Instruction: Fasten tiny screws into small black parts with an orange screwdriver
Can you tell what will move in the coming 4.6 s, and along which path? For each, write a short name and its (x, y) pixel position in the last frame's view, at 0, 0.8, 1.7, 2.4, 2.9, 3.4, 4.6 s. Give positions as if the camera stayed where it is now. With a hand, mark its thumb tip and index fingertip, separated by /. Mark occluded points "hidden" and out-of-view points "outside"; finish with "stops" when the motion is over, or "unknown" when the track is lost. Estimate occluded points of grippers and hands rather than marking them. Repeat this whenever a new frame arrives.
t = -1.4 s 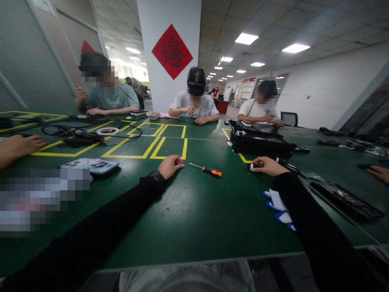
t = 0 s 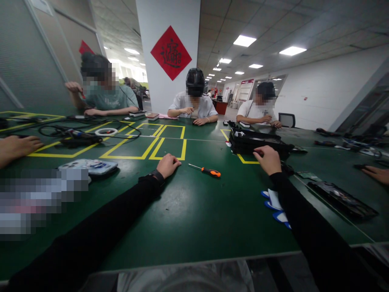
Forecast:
black bundled part with white band: (286, 167) (286, 167) (275, 164) (269, 161) (206, 156) hidden hidden
small black part: hidden (289, 171) hidden hidden hidden hidden (176, 162)
left hand: (184, 164)/(180, 165) (209, 171)/(210, 166) (200, 164)/(201, 164) (200, 164)/(201, 164) (193, 161)/(194, 162) (165, 151)/(167, 154) (171, 158)/(171, 160)
right hand: (254, 155)/(255, 153) (223, 164)/(220, 162) (283, 164)/(283, 164) (269, 160)/(272, 157) (208, 155)/(207, 150) (163, 163)/(161, 157) (203, 176)/(200, 171)

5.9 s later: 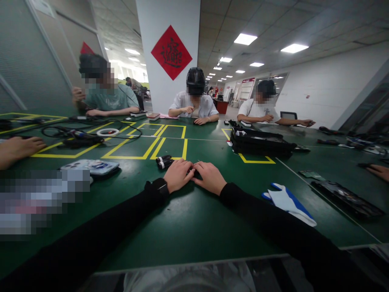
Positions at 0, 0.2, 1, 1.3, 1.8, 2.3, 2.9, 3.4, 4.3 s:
orange and black screwdriver: hidden hidden (198, 166) (206, 164) (204, 166) stops
small black part: (193, 169) (194, 170) (190, 168) (190, 166) (186, 164) (185, 161) (184, 167) stops
left hand: (196, 171)/(194, 170) (190, 165)/(191, 166) (194, 173)/(194, 167) (191, 169)/(191, 161) (186, 163)/(188, 158) (187, 163)/(186, 155) (183, 162)/(187, 162) (187, 159)/(188, 162) (190, 160)/(189, 160)
right hand: (193, 180)/(192, 170) (195, 178)/(195, 171) (203, 177)/(195, 173) (208, 167)/(205, 165) (205, 168)/(202, 167) (206, 171)/(203, 167) (205, 171)/(204, 170) (204, 171)/(201, 167) (203, 172)/(203, 170)

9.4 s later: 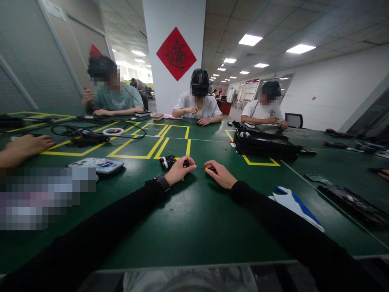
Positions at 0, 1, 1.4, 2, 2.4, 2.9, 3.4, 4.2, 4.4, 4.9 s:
right hand: (208, 171)/(205, 166) (208, 171)/(208, 172) (207, 175)/(208, 171) (207, 175)/(208, 171) (208, 174)/(205, 171) (208, 174)/(206, 171) (208, 173)/(206, 170) (209, 169)/(208, 172) (208, 173)/(208, 170) (209, 169)/(208, 174)

